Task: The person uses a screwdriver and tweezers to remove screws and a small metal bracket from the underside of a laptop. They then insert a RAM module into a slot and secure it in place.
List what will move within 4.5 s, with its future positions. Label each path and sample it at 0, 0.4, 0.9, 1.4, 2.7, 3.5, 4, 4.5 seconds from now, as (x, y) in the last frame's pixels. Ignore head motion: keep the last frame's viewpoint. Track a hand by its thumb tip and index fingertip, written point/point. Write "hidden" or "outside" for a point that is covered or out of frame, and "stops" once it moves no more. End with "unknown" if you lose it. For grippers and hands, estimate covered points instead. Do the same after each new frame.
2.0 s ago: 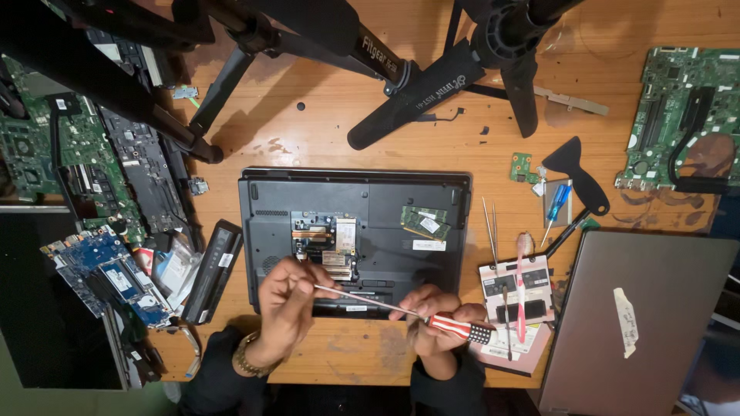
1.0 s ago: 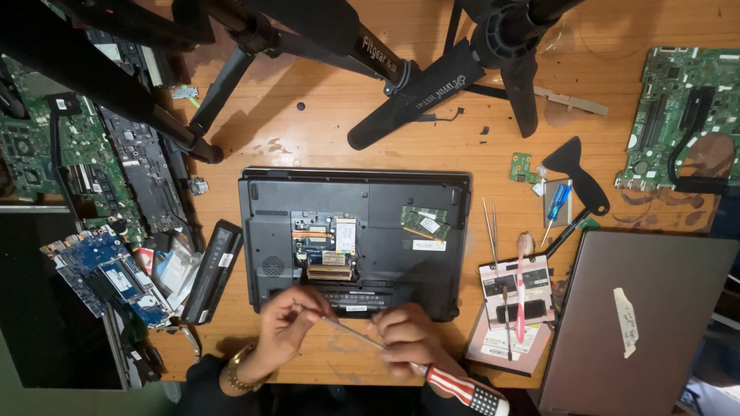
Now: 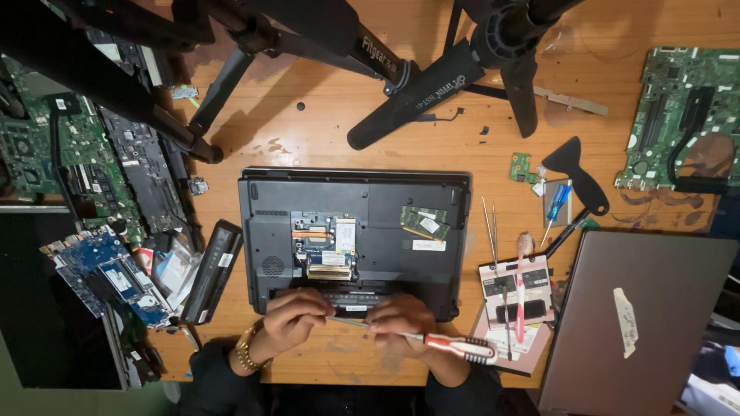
stars-and-stripes screwdriver: (425, 340) (428, 334) (470, 313) stops
left hand: (326, 314)/(324, 313) (335, 313)/(332, 306) (325, 290)/(325, 279) (338, 267)/(333, 259) (339, 289)/(333, 293) (345, 291)/(337, 289) (350, 279)/(343, 276) (349, 271)/(352, 258)
right hand: (375, 343)/(373, 325) (361, 328)/(360, 315) (415, 321)/(398, 307) (411, 320)/(396, 306) stops

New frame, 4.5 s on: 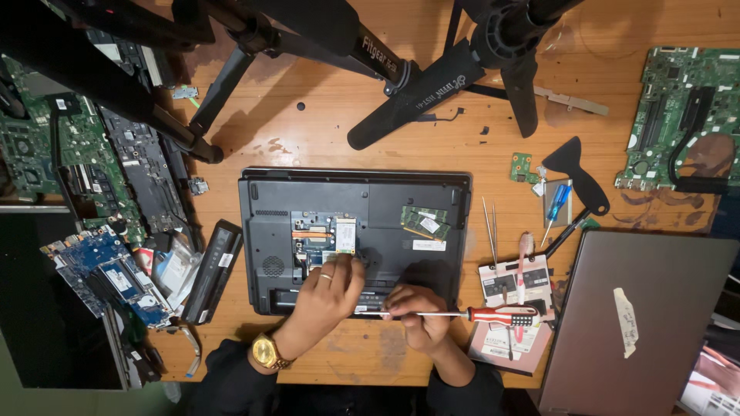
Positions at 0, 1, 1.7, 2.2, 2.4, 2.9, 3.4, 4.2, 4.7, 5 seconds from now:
stars-and-stripes screwdriver: (465, 314) (476, 313) (433, 304) (394, 297) (392, 296) (341, 303) (351, 301) (360, 302) (371, 298) (362, 301)
left hand: (349, 271)/(352, 257) (337, 285)/(341, 268) (337, 284)/(333, 282) (333, 282)/(335, 276) (331, 282)/(334, 278) (334, 289)/(333, 281) (330, 286)/(334, 280) (347, 265)/(348, 263) (349, 266)/(350, 270) (351, 269)/(352, 253)
right hand: (407, 322)/(393, 311) (426, 322)/(409, 306) (378, 279)/(385, 284) (360, 263)/(364, 265) (365, 262)/(365, 260) (347, 270)/(343, 258) (347, 271)/(344, 269) (337, 259)/(362, 259) (335, 260)/(356, 251) (368, 278)/(352, 272)

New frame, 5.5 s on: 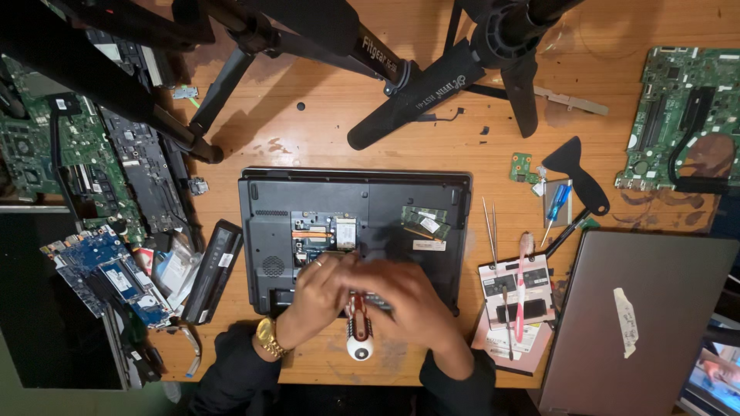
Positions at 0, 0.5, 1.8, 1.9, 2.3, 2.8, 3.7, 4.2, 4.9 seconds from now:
stars-and-stripes screwdriver: (358, 317) (349, 328) (353, 330) (348, 330) (354, 327) (352, 324) (433, 321) (408, 268) (400, 285)
left hand: (343, 265)/(356, 255) (351, 266)/(354, 252) (343, 267)/(354, 253) (341, 263)/(353, 248) (349, 302)/(347, 289) (350, 299)/(344, 279) (230, 255)/(244, 244) (261, 247)/(271, 233) (276, 248)/(281, 250)
right hand: (359, 293)/(349, 280) (359, 304)/(343, 306) (350, 307)/(343, 313) (348, 306)/(337, 312) (354, 308)/(343, 308) (356, 302)/(348, 290) (401, 317)/(401, 312) (386, 270)/(384, 266) (370, 297)/(369, 282)

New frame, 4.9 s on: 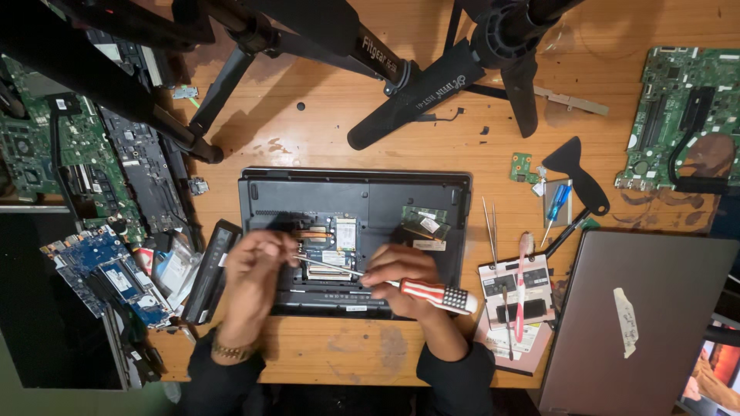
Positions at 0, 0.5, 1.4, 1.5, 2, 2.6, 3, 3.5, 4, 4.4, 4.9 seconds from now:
stars-and-stripes screwdriver: (400, 284) (395, 285) (390, 296) (390, 297) (400, 286) (418, 267) (413, 266) (469, 225) (445, 241) (388, 286) (365, 299)
left hand: (275, 247)/(281, 249) (291, 247)/(296, 248) (298, 244)/(306, 251) (298, 245)/(307, 251) (298, 259)/(305, 261) (322, 274)/(325, 270) (321, 289)/(330, 266) (327, 268)/(331, 250) (330, 290)/(328, 288) stops
right hand: (370, 296)/(369, 281) (363, 297)/(364, 281) (357, 305)/(365, 291) (355, 306)/(364, 293) (367, 297)/(368, 284) (380, 275)/(371, 273) (379, 277)/(371, 276) (442, 236)/(428, 242) (406, 244)/(398, 249) (352, 262)/(355, 266) (337, 265)/(343, 259)

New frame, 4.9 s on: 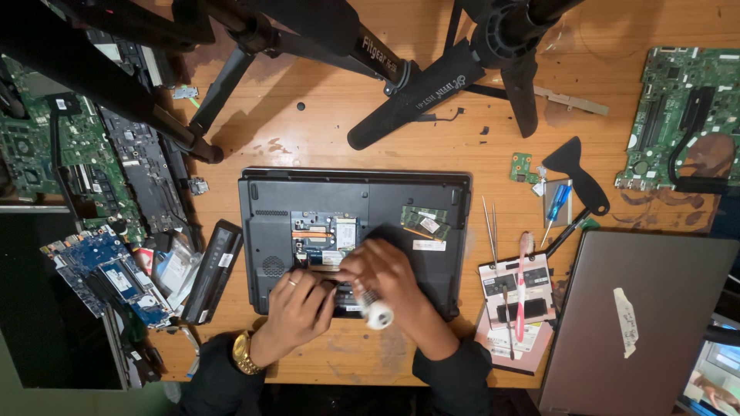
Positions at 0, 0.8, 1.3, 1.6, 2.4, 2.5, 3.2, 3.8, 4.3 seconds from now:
stars-and-stripes screwdriver: (365, 299) (320, 296) (325, 300) (323, 310) (332, 313) (330, 319) (330, 312) (324, 318) (324, 313)
left hand: (330, 291)/(324, 288) (331, 268)/(327, 254) (339, 271)/(339, 257) (342, 274)/(339, 255) (346, 284)/(340, 264) (347, 288)/(337, 268) (346, 276)/(338, 262) (347, 270)/(341, 259) (348, 278)/(342, 263)
right hand: (338, 265)/(343, 260) (324, 268)/(340, 264) (323, 290)/(333, 267) (329, 294)/(334, 285) (336, 293)/(333, 289) (317, 302)/(335, 293) (333, 285)/(327, 284) (321, 299)/(320, 292) (322, 294)/(322, 285)

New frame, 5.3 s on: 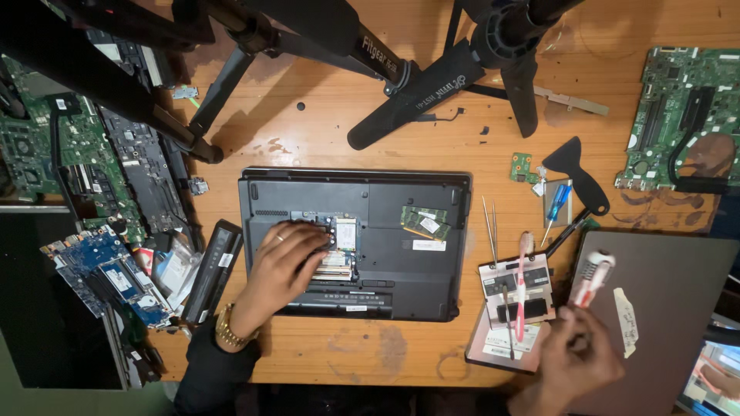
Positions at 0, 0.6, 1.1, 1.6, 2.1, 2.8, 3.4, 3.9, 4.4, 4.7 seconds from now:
stars-and-stripes screwdriver: (584, 296) (561, 289) stops
metal tweezers: (491, 235) (491, 235) (487, 232) (500, 278) (392, 287) (373, 297) (383, 308) (382, 287) stops
pink and white toothbrush: (520, 288) (513, 288) (497, 283) stops
left hand: (324, 254)/(323, 241) (325, 254)/(324, 246) (322, 253)/(325, 245) (322, 253)/(326, 245) (332, 260)/(338, 248) (330, 259)/(334, 252) (330, 258)/(332, 253) (323, 255)/(333, 248) (324, 255)/(334, 249) (332, 267)/(334, 259)
right hand: (567, 307)/(576, 306) (554, 314)/(568, 303) (479, 256)/(495, 263) (503, 289)/(520, 273) (379, 287)/(392, 283) (358, 300)/(373, 297) (365, 298)/(375, 300) (367, 284)/(379, 285) stops

